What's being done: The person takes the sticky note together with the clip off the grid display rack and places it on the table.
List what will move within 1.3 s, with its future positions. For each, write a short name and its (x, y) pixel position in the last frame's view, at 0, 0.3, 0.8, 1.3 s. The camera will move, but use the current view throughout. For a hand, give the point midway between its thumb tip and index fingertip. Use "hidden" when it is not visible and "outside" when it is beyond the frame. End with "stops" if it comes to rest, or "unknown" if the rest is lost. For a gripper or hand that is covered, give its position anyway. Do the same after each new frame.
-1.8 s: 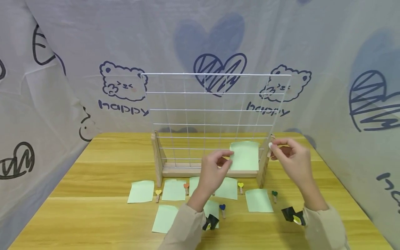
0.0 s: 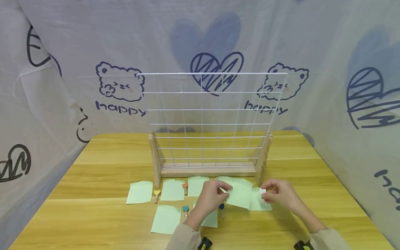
light green sticky note: (239, 194) (239, 201) (240, 210) (242, 213)
wooden clip with white heart: (263, 194) (261, 205) (262, 210) (262, 212)
left hand: (228, 188) (229, 194) (230, 202) (230, 203)
right hand: (257, 189) (255, 200) (256, 204) (256, 206)

